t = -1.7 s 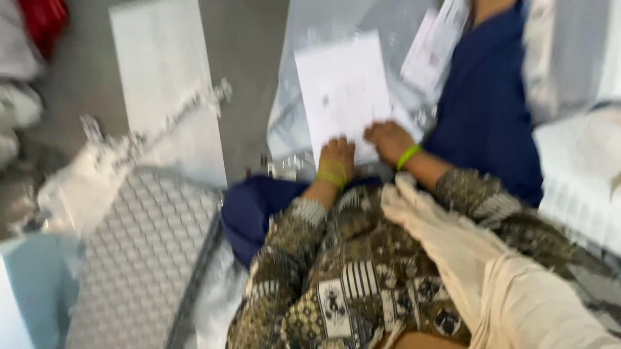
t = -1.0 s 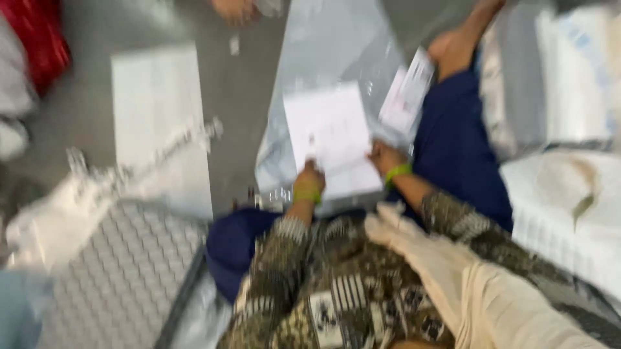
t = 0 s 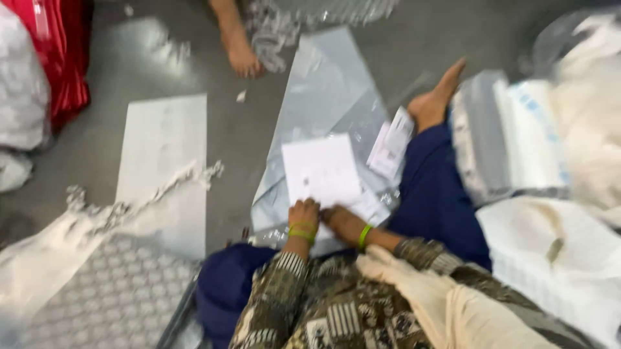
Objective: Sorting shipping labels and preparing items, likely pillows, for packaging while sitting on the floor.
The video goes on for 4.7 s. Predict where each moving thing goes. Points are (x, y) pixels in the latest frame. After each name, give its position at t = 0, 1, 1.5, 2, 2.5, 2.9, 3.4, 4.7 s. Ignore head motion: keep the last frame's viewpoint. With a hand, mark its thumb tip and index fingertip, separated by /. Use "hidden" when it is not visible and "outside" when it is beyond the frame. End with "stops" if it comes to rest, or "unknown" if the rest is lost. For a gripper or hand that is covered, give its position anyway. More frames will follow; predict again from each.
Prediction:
white paper sheet printed on one side: (321, 171) (328, 175) (330, 169) (333, 171) (332, 176) (334, 185) (317, 173) (322, 178)
shipping label with QR code: (369, 206) (370, 189) (373, 192) hidden hidden hidden hidden hidden
left hand: (317, 213)/(317, 209) (332, 210)/(337, 197) (330, 201)/(335, 182) (329, 205)/(319, 185) (320, 203)/(297, 183) (312, 206)/(318, 197) (309, 214)/(309, 215) (311, 203)/(306, 185)
right hand: (332, 225)/(325, 217) (377, 216)/(373, 199) (373, 216)/(369, 204) (359, 200)/(357, 200) (357, 190)/(360, 190) (361, 187)/(355, 184) (362, 202)/(354, 196) (353, 188)/(361, 185)

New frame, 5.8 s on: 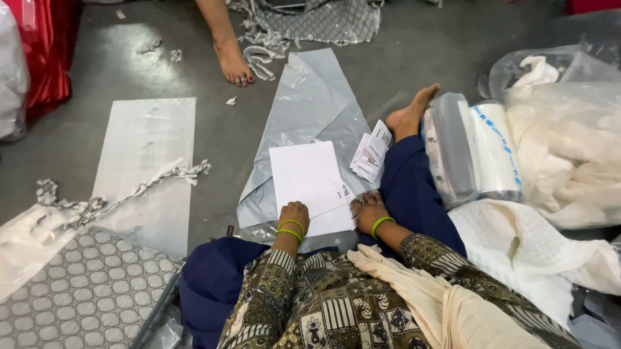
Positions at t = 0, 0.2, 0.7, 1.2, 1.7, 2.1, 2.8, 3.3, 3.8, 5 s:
white paper sheet printed on one side: (308, 181) (308, 180) (310, 175) (307, 170) (311, 175) (307, 176) (306, 177) (313, 171) (315, 177) (317, 196)
left hand: (307, 218)/(302, 210) (306, 213)/(304, 210) (306, 213)/(306, 207) (290, 209)/(289, 209) (301, 225)/(298, 217) (307, 234)/(308, 210) (304, 225)/(304, 209) (314, 231)/(310, 214) (298, 211)/(292, 208) (328, 224)/(325, 209)
right hand: (357, 218)/(352, 203) (357, 216)/(352, 197) (346, 208)/(341, 204) (349, 201)/(347, 201) (387, 163)/(381, 167) (363, 186)/(368, 173) (347, 205)/(346, 199) (336, 209)/(333, 205) (343, 201)/(343, 199) (349, 210)/(346, 208)

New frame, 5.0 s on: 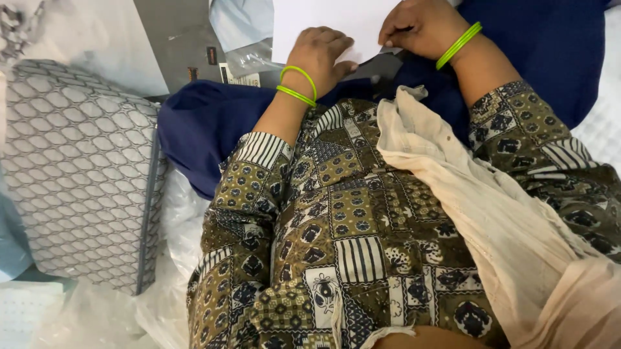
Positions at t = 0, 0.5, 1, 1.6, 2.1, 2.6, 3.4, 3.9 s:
left hand: (352, 67)/(348, 41) (351, 62)/(353, 39) (353, 60)/(356, 39) (351, 56)/(356, 29) (354, 55)/(358, 25) (353, 52)/(355, 18) (357, 48)/(356, 18) (358, 48)/(356, 17)
right hand: (389, 42)/(384, 39) (386, 34)/(382, 30) (390, 32)/(386, 27) (398, 44)/(387, 32) (392, 52)/(379, 32) (402, 49)/(402, 36) (401, 47)/(395, 36) (401, 42)/(394, 32)

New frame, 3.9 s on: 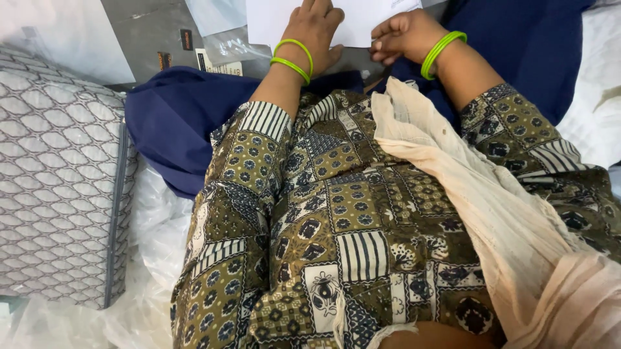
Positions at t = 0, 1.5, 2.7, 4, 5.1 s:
white paper sheet printed on one side: (325, 14) (321, 15) (321, 15) (318, 6) (325, 29)
left hand: (339, 49)/(339, 18) (341, 50)/(339, 18) (345, 48)/(341, 16) (338, 38)/(339, 26) (324, 52)/(324, 46)
right hand: (378, 46)/(372, 37) (371, 29)/(376, 20) (371, 30)/(375, 20) (371, 25)/(374, 10) (354, 33)/(357, 9)

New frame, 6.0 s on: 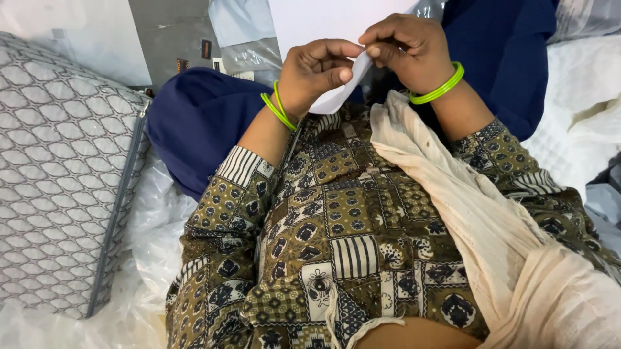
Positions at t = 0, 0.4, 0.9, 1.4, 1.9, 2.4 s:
white paper sheet printed on one side: (338, 82) (339, 81) (341, 83) (339, 79) (348, 42) (370, 16)
left hand: (350, 74)/(356, 49) (350, 74)/(358, 52) (352, 76)/(361, 60) (351, 77)/(360, 62) (350, 70)/(345, 67) (353, 79)/(355, 59)
right hand: (370, 50)/(366, 40) (371, 49)/(369, 43) (373, 55)/(371, 49) (373, 56)/(370, 51) (379, 53)/(381, 42) (400, 47)/(397, 39)

